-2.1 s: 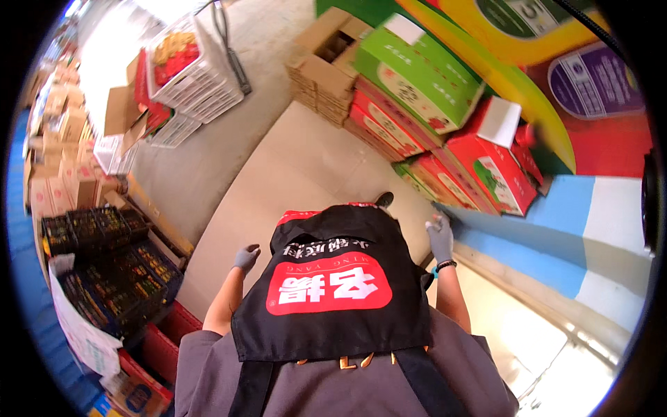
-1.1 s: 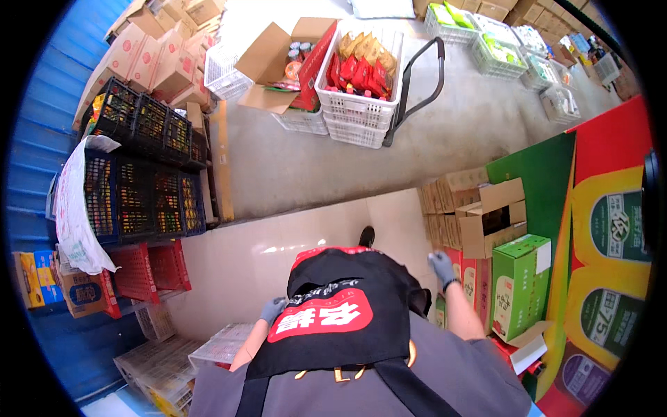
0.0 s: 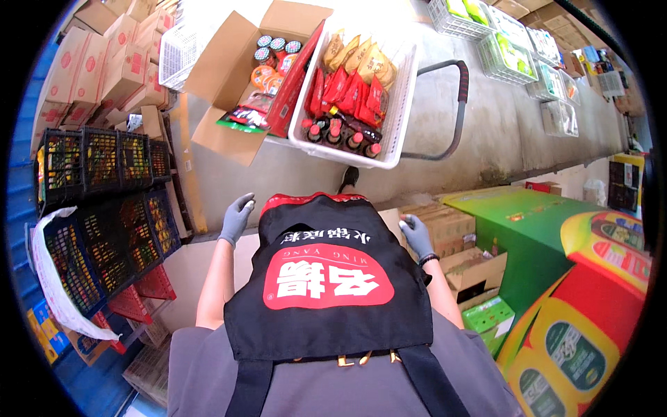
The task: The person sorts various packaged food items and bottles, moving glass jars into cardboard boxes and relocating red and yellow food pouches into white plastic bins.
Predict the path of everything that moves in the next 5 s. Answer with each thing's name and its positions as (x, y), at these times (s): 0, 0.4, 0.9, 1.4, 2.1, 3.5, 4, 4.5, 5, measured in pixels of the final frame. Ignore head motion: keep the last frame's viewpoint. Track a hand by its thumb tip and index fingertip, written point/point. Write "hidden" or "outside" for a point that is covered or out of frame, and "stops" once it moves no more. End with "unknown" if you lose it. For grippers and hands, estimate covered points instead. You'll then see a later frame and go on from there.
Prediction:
bunch of red food pouches: (332, 90) (332, 90) (332, 90) (332, 90) (326, 88) (335, 99) (334, 104) (337, 101) (332, 81)
bunch of red food pouches: (365, 101) (365, 101) (365, 101) (371, 103) (368, 101) (370, 104) (368, 99) (370, 96) (370, 67)
left hand: (252, 201)/(253, 193) (327, 122)/(317, 110) (331, 109)/(316, 86) (346, 107)/(342, 96) (349, 95)/(331, 80) (349, 114)/(349, 92) (353, 109)/(351, 107) (357, 104)/(352, 107) (353, 80)/(346, 85)
right hand: (400, 223)/(402, 218) (390, 135)/(395, 123) (355, 113)/(380, 96) (384, 116)/(393, 110) (383, 115)/(390, 111) (367, 118)/(389, 125) (359, 113)/(380, 121) (364, 111)/(375, 122) (374, 87)/(375, 96)

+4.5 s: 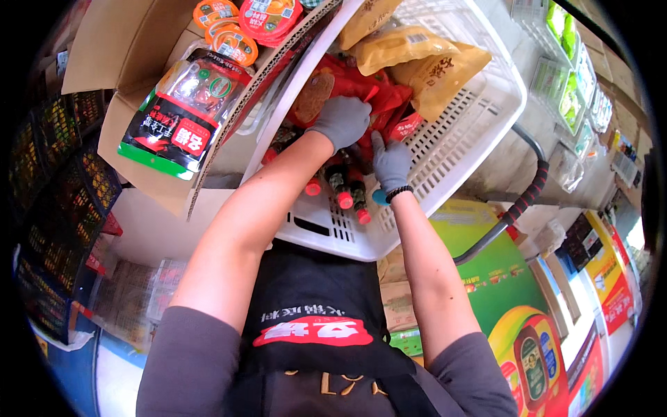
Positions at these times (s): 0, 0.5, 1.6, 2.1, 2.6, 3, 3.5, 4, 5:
bunch of red food pouches: (336, 92) (337, 178) (177, 384) (164, 383) (142, 369) (132, 348) (126, 347) stops
bunch of red food pouches: (394, 117) (437, 154) (129, 362) (112, 357) (96, 345) (91, 340) (95, 340) (100, 342) (114, 358)
left hand: (367, 120)/(356, 117) (387, 210)/(365, 198) (185, 389)/(181, 380) (174, 391)/(173, 383) (150, 376)/(149, 371) (124, 344)/(128, 342) (135, 337)/(141, 341) (134, 342)/(140, 347) (130, 344)/(133, 343)
right hand: (373, 133)/(382, 148) (416, 185)/(406, 185) (136, 385)/(129, 378) (106, 364)/(105, 356) (92, 351)/(91, 345) (85, 345)/(86, 341) (91, 343)/(92, 339) (96, 346)/(96, 341) (109, 359)/(110, 355)

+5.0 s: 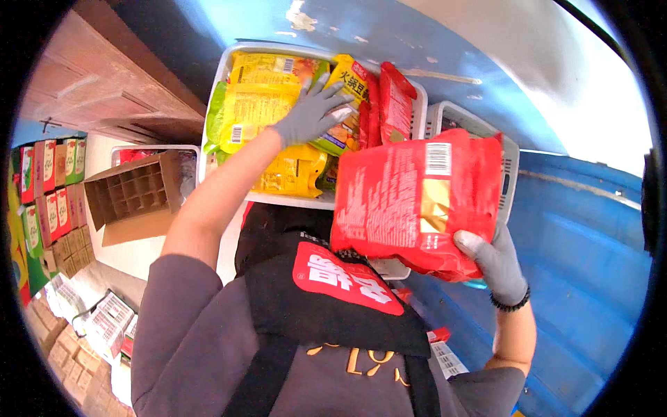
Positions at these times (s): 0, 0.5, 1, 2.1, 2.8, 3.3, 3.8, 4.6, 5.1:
bunch of red food pouches: (417, 203) (373, 147) (362, 153) (367, 153) (356, 146) (356, 146) (356, 146) hidden hidden
yellow food pouch: (344, 102) (348, 79) (348, 79) (348, 79) (348, 79) (348, 79) (348, 79) hidden hidden
left hand: (341, 116)/(346, 98) (366, 185)/(367, 138) (347, 180)/(350, 139) (341, 152)/(340, 115) (357, 109)/(349, 68) (352, 108)/(346, 78) (330, 149)/(318, 109) (218, 294)/(214, 288) (184, 324)/(186, 320)
right hand: (459, 230)/(447, 213) (412, 163)/(430, 149) (390, 156)/(402, 144) (397, 151)/(414, 126) (392, 105)/(410, 83) (376, 106)/(386, 93) (356, 152)/(374, 122) (314, 130)/(318, 108) (109, 181)/(106, 173)

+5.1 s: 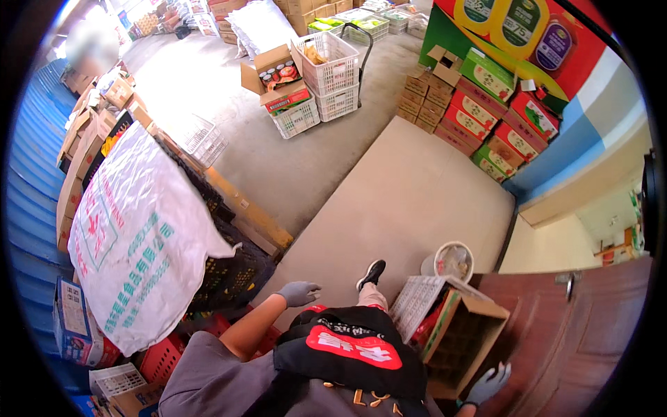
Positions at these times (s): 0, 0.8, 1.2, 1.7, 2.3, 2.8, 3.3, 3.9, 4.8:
white plastic crate: (327, 63) (327, 63) (327, 63) (327, 63) (330, 64) (330, 67) (333, 63) (343, 75) (347, 72)
left hand: (317, 296)/(317, 289) (307, 203)/(304, 206) (314, 101)/(313, 107) (331, 105)/(333, 111) (342, 71)/(345, 78) (340, 78)/(339, 85) (340, 75)/(337, 79) (350, 96)/(346, 102) (367, 109)/(370, 109)
right hand: (494, 369)/(500, 365) (414, 142)/(417, 148) (454, 158)/(455, 162) (403, 49)/(403, 52) (356, 53)/(359, 53) (354, 55)/(357, 59) (357, 53)/(359, 56) (362, 54)/(366, 54) (339, 48)/(339, 51)

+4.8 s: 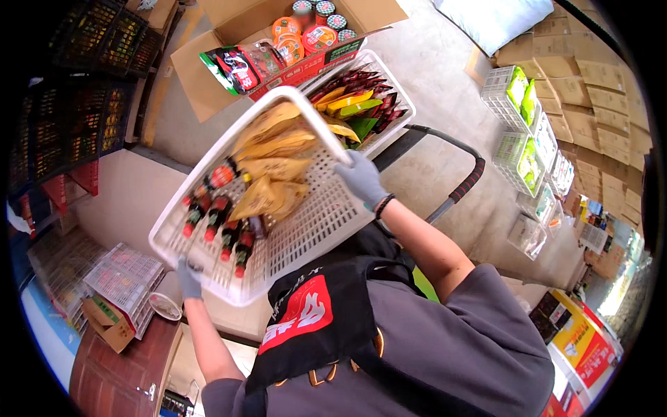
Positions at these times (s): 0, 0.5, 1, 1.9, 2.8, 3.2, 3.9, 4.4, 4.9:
white plastic crate: (261, 198) (206, 285) (212, 295) (218, 313) (239, 310) (241, 321) (252, 339) (242, 323) (249, 316)
left hand: (181, 256)/(186, 258) (201, 369)/(205, 366) (242, 365)/(247, 363) (268, 375)/(269, 373) (280, 385)/(271, 381) (290, 394)/(276, 388) (293, 408)/(278, 398) (288, 413)/(282, 397) (286, 413)/(280, 403)
right hand: (332, 166)/(340, 158) (211, 230)/(218, 215) (176, 239)/(181, 227) (175, 256)/(174, 245) (223, 220)/(205, 227) (217, 228)/(197, 236) (199, 317)/(175, 292) (125, 285)/(140, 281) (122, 287)/(134, 267)

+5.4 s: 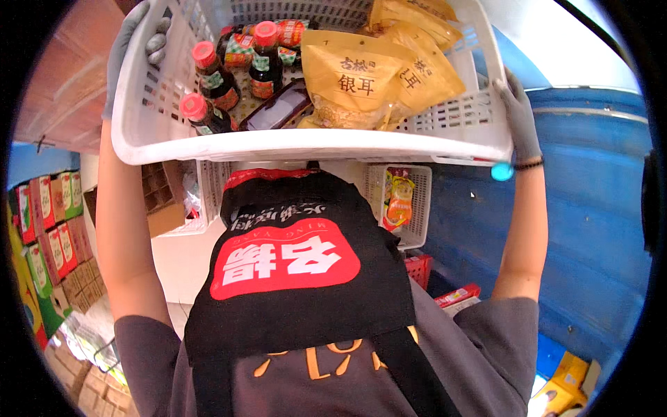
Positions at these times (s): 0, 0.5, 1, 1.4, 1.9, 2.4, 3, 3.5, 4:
white plastic crate: (313, 78) (320, 66) (315, 69) stops
dark sauce bottle with red cap: (204, 117) (204, 117) (204, 117) (221, 119) (237, 122) (249, 75) (255, 85) (274, 63) outside
dark sauce bottle with red cap: (265, 65) (265, 65) (265, 65) (273, 66) (289, 51) (295, 45) (291, 59) (308, 48) outside
left hand: (141, 7)/(162, 13) (151, 9)/(175, 18) (201, 90)/(211, 41) (206, 133)/(208, 111) (238, 132)/(247, 116) (286, 50)/(269, 41) (295, 56)/(283, 49) (318, 45)/(304, 32) unknown
right hand: (496, 80)/(494, 70) (490, 74)/(498, 58) (313, 49)/(291, 18) (262, 60)/(268, 54) (278, 48)/(282, 47) (322, 83)/(316, 69) (308, 77)/(302, 68) (300, 53)/(294, 42) (225, 29)/(226, 23)

